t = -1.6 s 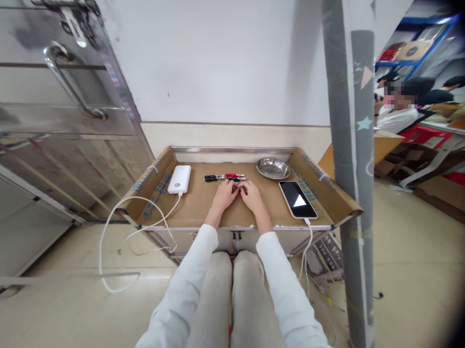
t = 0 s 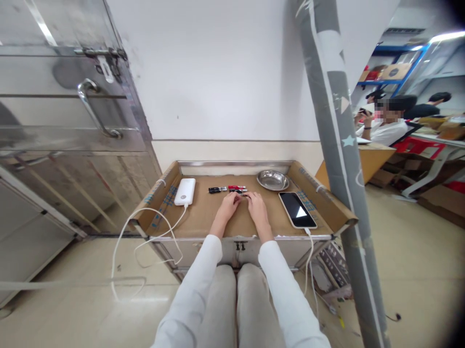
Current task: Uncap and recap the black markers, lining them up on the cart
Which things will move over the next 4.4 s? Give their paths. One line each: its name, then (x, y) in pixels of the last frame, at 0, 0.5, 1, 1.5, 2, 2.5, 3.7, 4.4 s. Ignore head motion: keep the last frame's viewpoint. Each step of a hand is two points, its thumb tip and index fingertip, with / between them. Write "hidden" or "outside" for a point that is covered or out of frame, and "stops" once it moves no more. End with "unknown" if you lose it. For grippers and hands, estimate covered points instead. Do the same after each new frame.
black marker: (242, 195) (240, 197) (240, 196) (240, 195) (240, 195) (239, 196) (242, 196) (215, 196)
left hand: (239, 201)/(241, 201) (237, 200)/(239, 200) (234, 198)/(237, 198) (234, 198)/(237, 198) (235, 199)/(237, 198) (236, 198)/(237, 199) (242, 198)/(242, 198) (220, 197)/(221, 194)

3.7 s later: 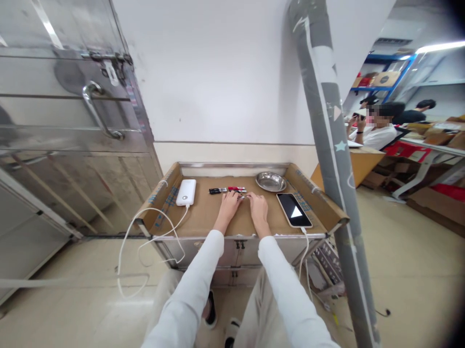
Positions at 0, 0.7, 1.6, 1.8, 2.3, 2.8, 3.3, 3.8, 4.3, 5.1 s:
black marker: (242, 196) (216, 196) stops
black marker: (238, 191) (238, 191) (238, 191) (238, 193) (242, 193) (239, 195) (216, 197) stops
left hand: (242, 199)/(242, 198) (220, 197)/(221, 195) (236, 196)/(236, 196) (237, 196)/(238, 197) (241, 199)/(242, 193) (236, 197)/(236, 195) (220, 199)/(221, 197) (232, 197)/(232, 193) (234, 195)/(233, 194) (237, 194)/(241, 188)
right hand: (250, 196)/(248, 196) (246, 198)/(241, 192) (244, 196)/(243, 197) (242, 197)/(240, 197) (249, 193)/(247, 193) (244, 197)/(241, 192) (241, 196)/(236, 189) (244, 194)/(239, 189) (244, 195)/(242, 195) (246, 197)/(242, 196)

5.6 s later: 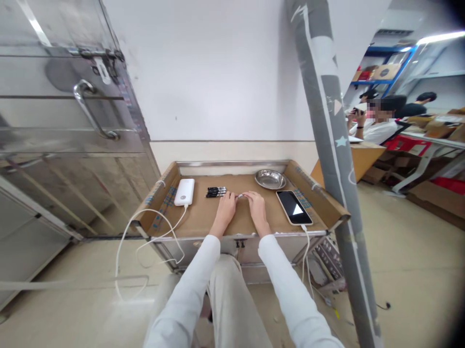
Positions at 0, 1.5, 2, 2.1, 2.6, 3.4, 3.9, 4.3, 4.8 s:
red marker: (239, 195) (214, 199) (214, 199) (214, 199) (215, 198) (237, 191) (240, 194) (235, 190) (235, 194)
left hand: (238, 200)/(237, 199) (234, 201)/(238, 202) (234, 201)/(239, 203) (233, 199)/(237, 200) (223, 199)/(221, 197) (234, 192)/(232, 185) (235, 192)/(238, 185) (228, 190)/(230, 187) (231, 195)/(233, 195)

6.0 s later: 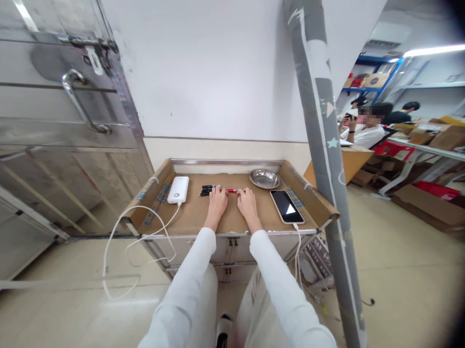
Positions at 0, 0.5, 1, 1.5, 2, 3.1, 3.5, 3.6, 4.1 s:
black marker: (206, 194) (209, 195) (230, 193) stops
left hand: (225, 194)/(226, 194) (216, 196)/(214, 193) (231, 194)/(230, 193) (231, 191)/(227, 185) (227, 188)/(223, 184) (224, 188)/(223, 188) stops
right hand: (242, 197)/(238, 194) (241, 197)/(236, 196) (238, 196)/(231, 187) (239, 196)/(232, 192) stops

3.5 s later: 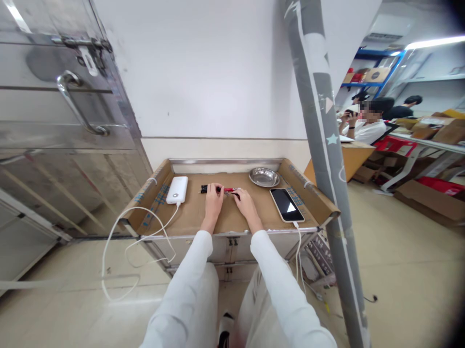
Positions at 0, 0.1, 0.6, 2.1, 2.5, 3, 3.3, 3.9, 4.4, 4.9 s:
left hand: (222, 188)/(221, 188) (222, 188)/(221, 188) (223, 189)/(222, 189) (226, 194)/(227, 195) (226, 194)/(227, 195) (226, 194)/(227, 195) (226, 194)/(227, 195) (229, 197)/(230, 194) (230, 195)/(232, 194) (229, 193)/(232, 193)
right hand: (235, 195)/(230, 193) (235, 195)/(230, 193) (235, 195)/(230, 193) (235, 196)/(231, 195) (235, 196)/(231, 195) (235, 196)/(231, 195) (235, 196)/(231, 195) (236, 195)/(231, 194) (241, 191)/(236, 186) (240, 191)/(238, 184)

